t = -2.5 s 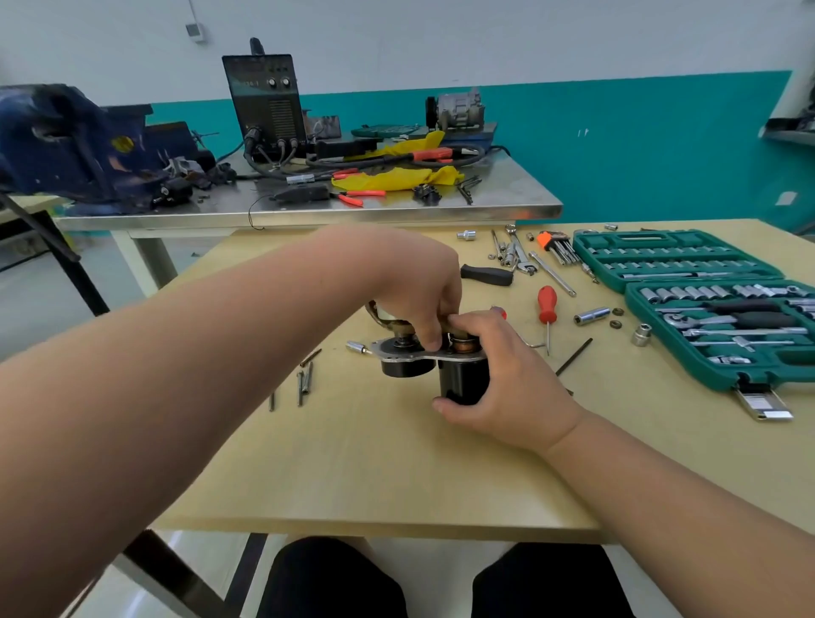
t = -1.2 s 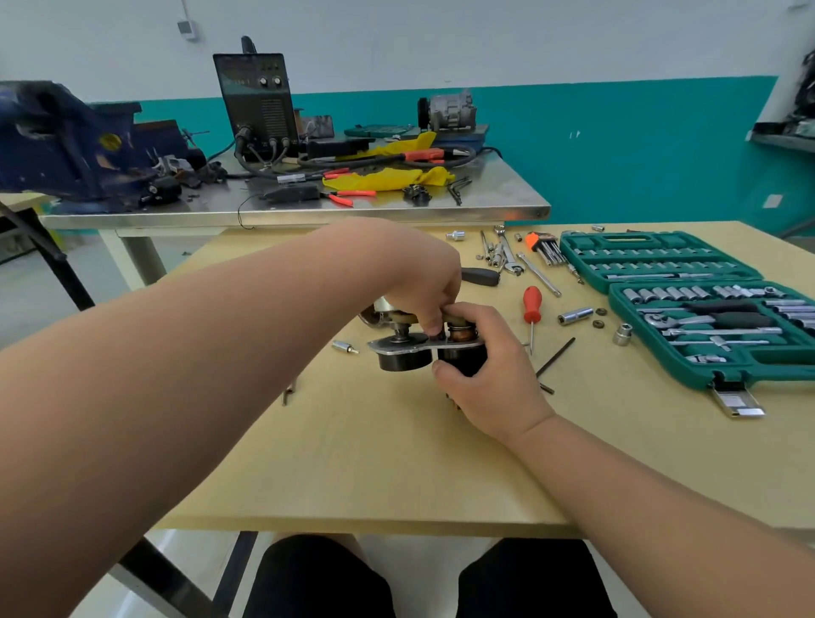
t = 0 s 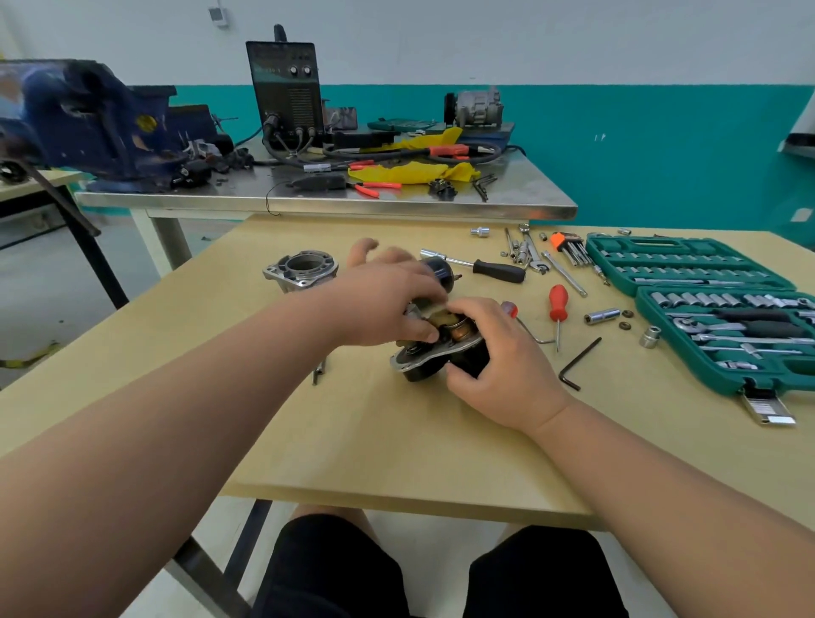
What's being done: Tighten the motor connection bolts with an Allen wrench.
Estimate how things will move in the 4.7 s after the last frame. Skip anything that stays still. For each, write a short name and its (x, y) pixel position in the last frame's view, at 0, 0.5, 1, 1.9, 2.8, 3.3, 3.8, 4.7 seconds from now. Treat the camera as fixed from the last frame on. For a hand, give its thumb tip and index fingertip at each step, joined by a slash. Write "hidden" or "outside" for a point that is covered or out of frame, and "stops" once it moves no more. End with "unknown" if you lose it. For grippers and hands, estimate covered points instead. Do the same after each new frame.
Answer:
starter drive and solenoid assembly: (439, 347) (449, 289) (383, 319) (438, 266) (479, 263) (490, 254) (461, 242) (481, 243)
black cylindrical motor body: (437, 271) (437, 271) (437, 271) (412, 288) (399, 276) (443, 307) (427, 315) (434, 298)
left hand: (436, 329)/(442, 304) (401, 272)/(429, 279) (359, 292)/(386, 286) (387, 232)/(422, 253) (428, 291)/(376, 219) (463, 305)/(427, 224) (448, 308)/(436, 249) (466, 327)/(415, 270)
right hand: (446, 363)/(443, 305) (457, 317)/(482, 253) (423, 299)/(411, 295) (432, 276)/(436, 262) (487, 262)/(478, 262) (502, 252)/(515, 222) (469, 251)/(488, 205) (484, 251)/(512, 209)

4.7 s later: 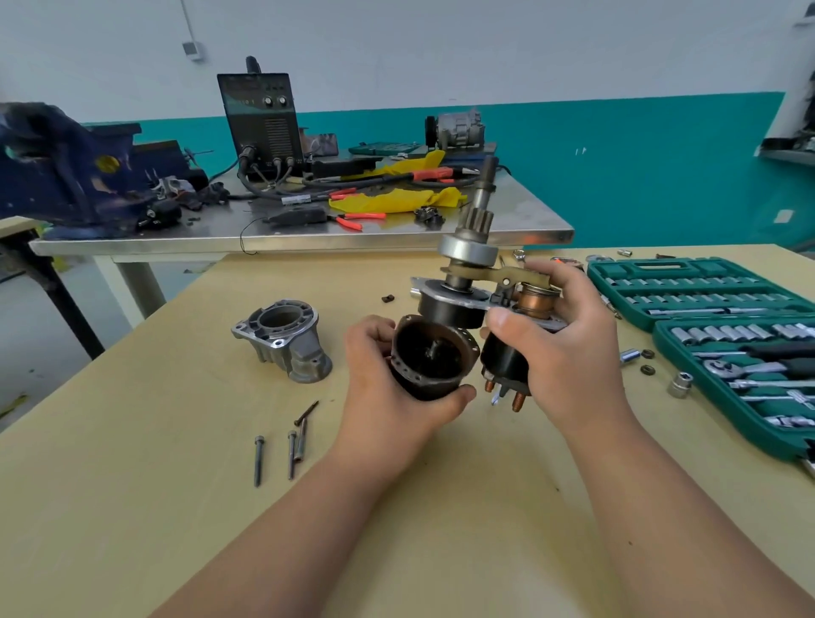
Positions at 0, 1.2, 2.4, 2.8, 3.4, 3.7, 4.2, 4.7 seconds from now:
starter drive and solenoid assembly: (485, 303) (440, 335) (410, 340) (349, 354) (345, 358) (379, 371) (398, 382) (395, 397)
black cylindrical motor body: (430, 361) (409, 391) (390, 405) (324, 416) (320, 421) (338, 429) (356, 433) (340, 429)
silver aluminum end housing: (284, 338) (284, 338) (284, 338) (284, 338) (307, 308) (405, 252) (366, 263) (331, 328)
left hand: (472, 399)/(407, 333) (450, 395)/(409, 325) (394, 355)/(384, 319) (309, 365)/(311, 322) (306, 366)/(310, 325) (345, 378)/(345, 336) (364, 380)/(363, 339) (341, 381)/(355, 327)
right hand: (489, 315)/(520, 261) (447, 357)/(453, 282) (428, 343)/(406, 301) (336, 324)/(329, 317) (353, 319)/(359, 323) (425, 245)/(412, 228) (410, 238)/(375, 196) (359, 323)/(341, 304)

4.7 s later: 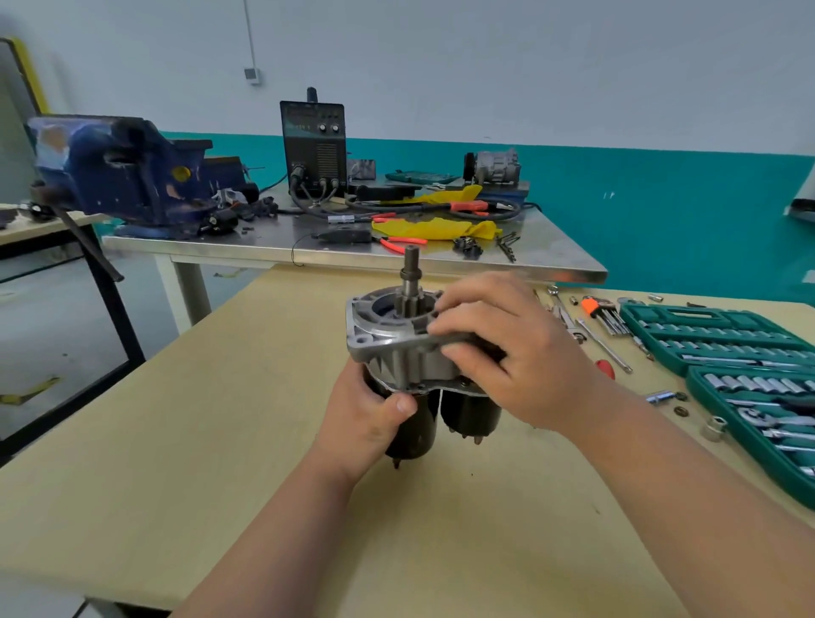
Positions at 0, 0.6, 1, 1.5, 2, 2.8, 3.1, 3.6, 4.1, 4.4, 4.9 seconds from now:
starter drive and solenoid assembly: (463, 406) (462, 407) (457, 401) (447, 387) (448, 357) (423, 346) (448, 366) (453, 381) (451, 385) stops
black cylindrical motor body: (413, 429) (412, 427) (406, 424) (400, 410) (401, 374) (396, 378) (401, 387) (402, 402) stops
silver aluminum end housing: (410, 340) (420, 341) (409, 340) (396, 328) (410, 305) (394, 306) (407, 313) (410, 324) (394, 326) stops
long steel bolt: hidden hidden hidden hidden (354, 444) (405, 368) (435, 278) (425, 296) (412, 308) (407, 312) (407, 346)
left hand: (433, 385)/(421, 342) (414, 369)/(408, 332) (404, 378)/(400, 332) (405, 362)/(391, 328) (408, 331)/(396, 317) (400, 335)/(387, 310) (408, 340)/(394, 312) (415, 356)/(401, 326) (405, 353)/(401, 331) stops
right hand: (443, 338)/(428, 320) (448, 365)/(453, 304) (442, 359)/(440, 302) (450, 333)/(451, 289) (348, 432)/(379, 442) (421, 365)/(421, 374) (457, 265)/(449, 247) (427, 257)/(419, 247) (410, 274)/(404, 273) (403, 285)/(394, 285) (415, 320)/(404, 310)

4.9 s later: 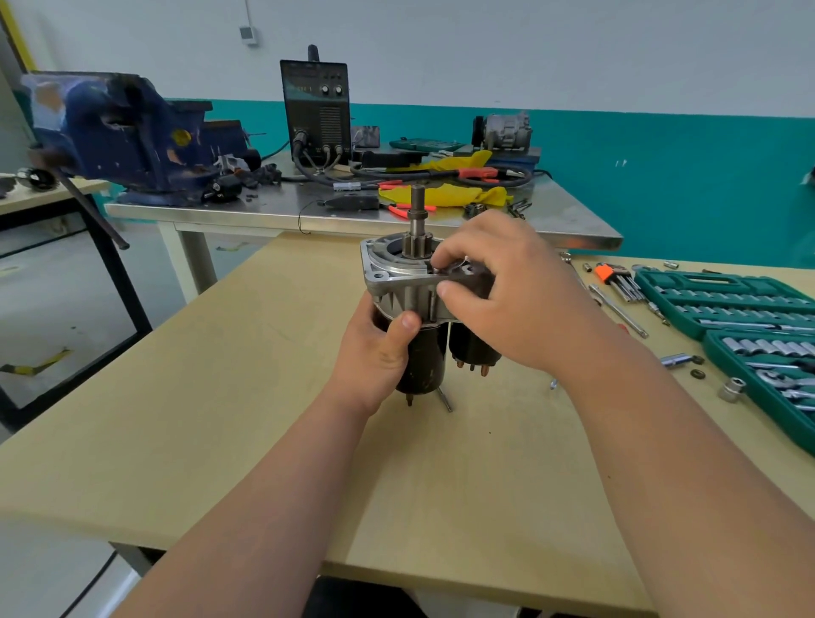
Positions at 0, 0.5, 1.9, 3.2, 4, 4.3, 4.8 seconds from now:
silver aluminum end housing: (410, 279) (411, 281) (438, 283) (435, 284) (433, 283) (447, 287) (443, 287)
black L-shaped Allen wrench: (678, 401) (678, 401) (536, 190) (459, 194) stops
right hand: (437, 276)/(426, 265) (442, 277)/(429, 266) (523, 174)/(506, 161) (431, 199)/(436, 205) (437, 220)/(428, 223) (425, 217)/(453, 226) (419, 213)/(428, 221)

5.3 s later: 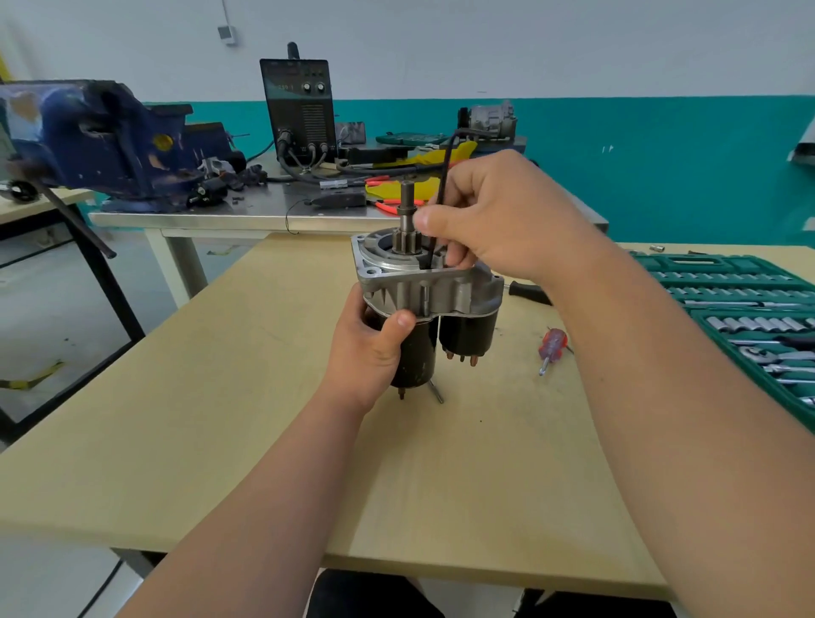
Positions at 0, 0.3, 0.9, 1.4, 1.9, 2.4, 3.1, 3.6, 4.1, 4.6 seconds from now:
starter drive and solenoid assembly: (462, 334) (464, 334) (458, 329) (460, 332) (398, 306) (409, 310) (402, 255) (435, 270) (441, 259) (460, 262)
black cylindrical motor body: (414, 356) (416, 356) (409, 354) (412, 355) (359, 340) (364, 343) (409, 361) (438, 377) (438, 364) (446, 366)
silver aluminum end housing: (420, 278) (422, 278) (410, 275) (405, 276) (340, 264) (355, 266) (396, 290) (436, 309) (437, 305) (450, 308)
black L-shaped Allen wrench: (442, 191) (457, 197) (422, 195) (421, 193) (491, 371) hidden hidden (508, 401) stops
long steel bolt: (436, 392) (436, 392) (436, 392) (436, 392) (436, 392) (432, 379) (450, 200) (481, 222) (496, 261) (503, 304)
left hand: (415, 310)/(405, 280) (418, 310)/(406, 281) (410, 303)/(395, 276) (419, 309)/(401, 283) (336, 292)/(330, 278) (358, 300)/(341, 281) (445, 332)/(381, 300) (483, 356)/(425, 297) (494, 347)/(415, 292) (505, 350)/(428, 296)
right hand: (413, 214)/(432, 229) (419, 208)/(423, 212) (396, 216)/(400, 230) (396, 219)/(421, 246) (490, 377)/(517, 389) (439, 372)/(451, 374) (459, 213)/(448, 156) (465, 225)/(468, 189) (468, 233)/(491, 216) (487, 267)/(495, 257)

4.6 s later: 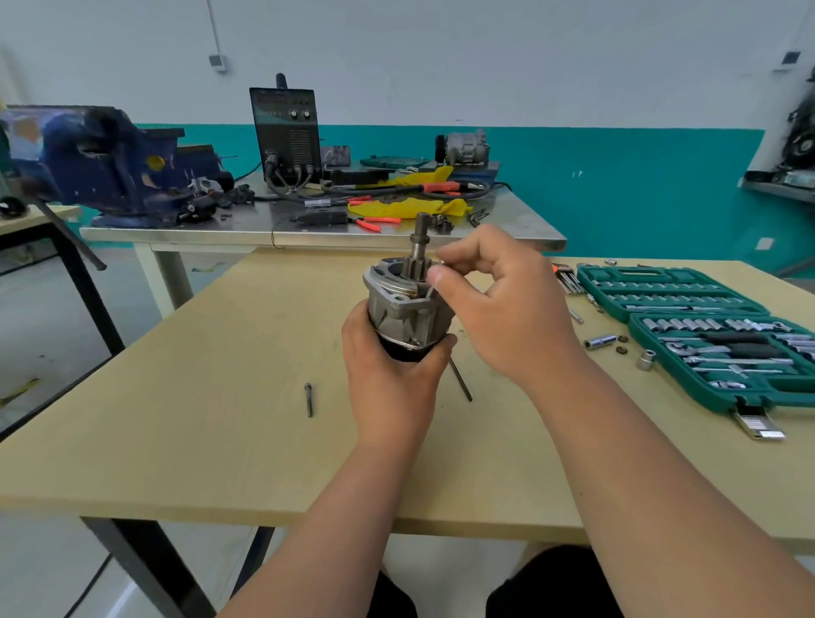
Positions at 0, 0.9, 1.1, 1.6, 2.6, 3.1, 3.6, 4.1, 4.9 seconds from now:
starter drive and solenoid assembly: (416, 265) (394, 267) (395, 269) (397, 271) (397, 273) (401, 278) (405, 283) stops
black cylindrical motor body: (406, 352) (393, 355) (392, 359) (382, 362) (400, 388) (404, 392) stops
silver aluminum end housing: (409, 303) (389, 306) (387, 307) (388, 305) (390, 306) (407, 305) (409, 311) (403, 312) (402, 313)
black L-shaped Allen wrench: (460, 380) (460, 380) (460, 380) (460, 380) (460, 380) (454, 362) (510, 202) (446, 238) (438, 238)
long steel bolt: (432, 287) (399, 326) (398, 330) (394, 327) hidden hidden hidden hidden hidden
left hand: (455, 338)/(391, 294) (440, 335)/(373, 293) (428, 335)/(373, 300) (397, 338)/(375, 304) (420, 336)/(346, 267) (442, 353)/(383, 261) (429, 363)/(382, 269) (431, 362)/(381, 268) (440, 364)/(381, 268)
right hand: (432, 266)/(436, 257) (419, 305)/(400, 294) (413, 320)/(404, 298) (414, 319)/(402, 293) (434, 318)/(416, 307) (467, 369)/(471, 361) (504, 233)/(488, 219) (430, 271)/(414, 264) (410, 270)/(440, 284)

